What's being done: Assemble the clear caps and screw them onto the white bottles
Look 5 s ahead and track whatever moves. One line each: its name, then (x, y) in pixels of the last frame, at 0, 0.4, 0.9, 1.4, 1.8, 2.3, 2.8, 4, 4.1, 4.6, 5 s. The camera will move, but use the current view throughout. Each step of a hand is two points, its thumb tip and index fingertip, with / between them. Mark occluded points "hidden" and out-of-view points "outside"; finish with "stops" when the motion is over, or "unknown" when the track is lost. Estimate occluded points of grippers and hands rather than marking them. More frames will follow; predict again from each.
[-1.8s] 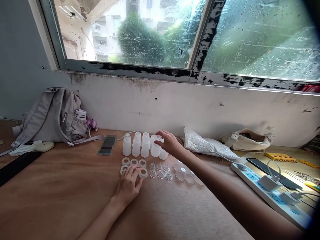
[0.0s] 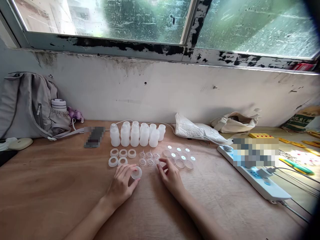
white screw ring: (137, 173) (141, 178) (142, 178) (142, 180) (142, 182) (144, 179) (143, 183) (142, 179) (142, 179) (143, 182) (143, 182)
clear silicone nipple: (158, 163) (149, 172) (146, 176) (145, 178) (145, 181) (145, 179) (143, 184) (143, 179) (143, 179) (144, 182) (144, 182)
left hand: (137, 178)/(138, 173) (141, 183)/(144, 170) (141, 183)/(144, 173) (142, 184)/(145, 174) (142, 187)/(146, 174) (145, 187)/(145, 172) (143, 182)/(143, 182) (142, 178)/(142, 176) (142, 178)/(143, 176) (143, 180)/(143, 181) (142, 179)/(143, 179)
right hand: (159, 165)/(158, 161) (150, 175)/(147, 171) (146, 178)/(145, 174) (149, 178)/(147, 172) (145, 180)/(145, 173) (146, 176)/(144, 175) (145, 181)/(143, 183) (145, 180)/(144, 177) (145, 180)/(143, 179) (146, 181)/(142, 180) (146, 179)/(142, 178)

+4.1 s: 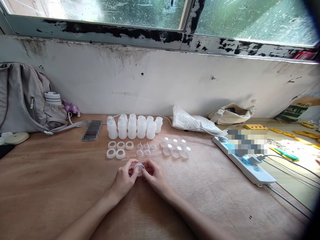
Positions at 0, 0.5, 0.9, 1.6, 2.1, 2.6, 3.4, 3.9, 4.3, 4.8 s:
left hand: (139, 167)/(140, 165) (140, 169)/(140, 170) (139, 169)/(140, 169) (139, 170)/(140, 171) (139, 168)/(139, 164) (140, 170)/(139, 172) (138, 167)/(139, 167) (138, 171)/(139, 172) (138, 169)/(139, 167) (139, 172)/(139, 167)

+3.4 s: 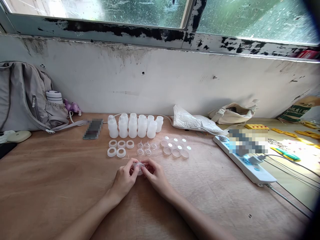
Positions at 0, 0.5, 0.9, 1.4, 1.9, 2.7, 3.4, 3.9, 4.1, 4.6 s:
left hand: (138, 166)/(140, 166) (139, 169)/(139, 170) (139, 167)/(139, 166) (140, 171)/(140, 166) (138, 170)/(140, 167) (139, 171)/(139, 168) (137, 170)/(141, 169) (144, 170)/(147, 166) (143, 171)/(144, 166) (142, 168)/(142, 165)
right hand: (141, 167)/(139, 165) (142, 168)/(140, 168) (141, 169)/(141, 165) (142, 170)/(142, 166) (143, 170)/(144, 171) (142, 171)/(143, 171) (143, 165)/(143, 166) (144, 166)/(143, 166) (145, 161)/(142, 157) (156, 131)/(154, 126)

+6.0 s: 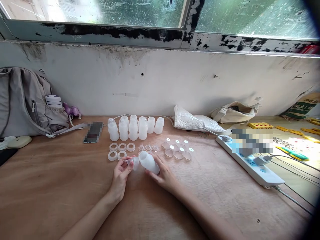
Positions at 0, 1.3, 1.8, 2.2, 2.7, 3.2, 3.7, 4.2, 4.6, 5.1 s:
white plastic bottle: (150, 163) (148, 172) (146, 174) (148, 167) (148, 167) (144, 162) (146, 164) (149, 166) (152, 168) (155, 176)
white screw ring: (134, 163) (135, 163) (132, 165) (133, 164) (132, 165) (130, 162) (131, 163) (134, 165) (137, 168) (139, 184)
clear silicone nipple: (129, 162) (129, 160) (127, 161) (127, 163) (127, 164) (124, 161) (125, 162) (128, 164) (131, 168) (133, 186)
left hand: (132, 162)/(132, 159) (131, 161)/(131, 155) (132, 161)/(130, 151) (133, 161)/(130, 153) (132, 161)/(129, 154) (129, 159)/(125, 153) (131, 161)/(128, 153) (134, 163)/(136, 159) (139, 170)/(138, 161) (145, 197)/(146, 191)
right hand: (148, 172)/(148, 155) (148, 172)/(146, 172) (146, 169)/(146, 170) (154, 167)/(152, 157) (159, 156)/(150, 159) (153, 163)/(150, 160) (154, 159)/(155, 167) (151, 167)/(151, 162) (157, 158)/(155, 170) (156, 174)/(156, 168)

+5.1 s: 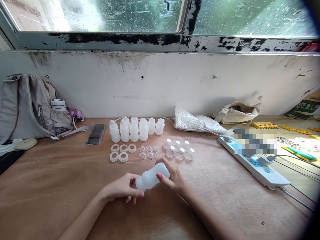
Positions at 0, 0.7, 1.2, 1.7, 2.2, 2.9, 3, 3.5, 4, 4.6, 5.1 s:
white plastic bottle: (155, 175) (148, 174) (151, 179) (150, 169) (147, 163) (133, 174) (132, 173) (131, 171) (133, 171) (132, 172) (132, 174)
white screw ring: (139, 183) (135, 181) (134, 184) (134, 170) (132, 160) (131, 156) (132, 155) (137, 155) (144, 162) (146, 166) (147, 168)
clear silicone nipple: (134, 185) hidden hidden (129, 170) (127, 159) (130, 150) (132, 149) (139, 150) (149, 159) (151, 164) (153, 167)
clear dome cap: (170, 153) (170, 153) (170, 153) (170, 153) (170, 153) (170, 153) (170, 153) (167, 156) (158, 156) (153, 164) (153, 167)
left hand: (146, 196)/(147, 191) (134, 185)/(136, 181) (138, 197)/(138, 193) (136, 175)/(136, 163) (135, 165)/(128, 155) (136, 166)/(135, 160) (136, 165)/(136, 161) (135, 164)/(136, 158) (137, 166)/(137, 161) (137, 166)/(138, 163) (138, 169)/(139, 164)
right hand: (156, 174)/(157, 168) (150, 165)/(153, 170) (153, 177)/(152, 172) (154, 170)/(152, 161) (151, 170)/(154, 158) (155, 166)/(150, 162) (164, 156)/(161, 151) (166, 153)/(169, 150) (164, 154)/(161, 150) (156, 162)/(154, 158) (155, 161)/(157, 165)

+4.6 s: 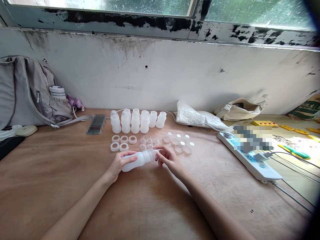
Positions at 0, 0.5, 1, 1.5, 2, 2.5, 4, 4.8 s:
white plastic bottle: (133, 162) (133, 163) (137, 170) (140, 175) (140, 176) (137, 163) (153, 124) (153, 124)
white screw ring: (146, 157) (148, 158) (153, 170) (155, 174) (155, 174) (148, 155) (154, 116) (154, 116)
clear silicone nipple: (152, 155) (153, 158) (160, 170) (161, 174) (161, 175) (153, 152) hidden hidden
clear dome cap: (154, 155) (154, 158) (162, 170) (163, 174) (162, 174) (154, 152) (156, 113) (156, 113)
white screw ring: (124, 147) (124, 147) (124, 147) (124, 147) (124, 147) (124, 147) (133, 156) (139, 159)
clear silicone nipple: (150, 146) (150, 146) (150, 146) (150, 146) (150, 146) (150, 146) (150, 146) (145, 159)
left hand: (138, 156)/(139, 154) (139, 159)/(140, 155) (144, 169)/(146, 163) (145, 167)/(146, 167) (138, 164)/(143, 170) (133, 154)/(136, 154) (133, 161)/(135, 159) (137, 164)/(140, 154)
right hand: (157, 153)/(155, 150) (156, 152)/(158, 156) (159, 149)/(148, 162) (157, 151)/(153, 167) (154, 155)/(152, 169) (157, 151)/(154, 149) (153, 138)/(153, 134) (146, 163)/(142, 156)

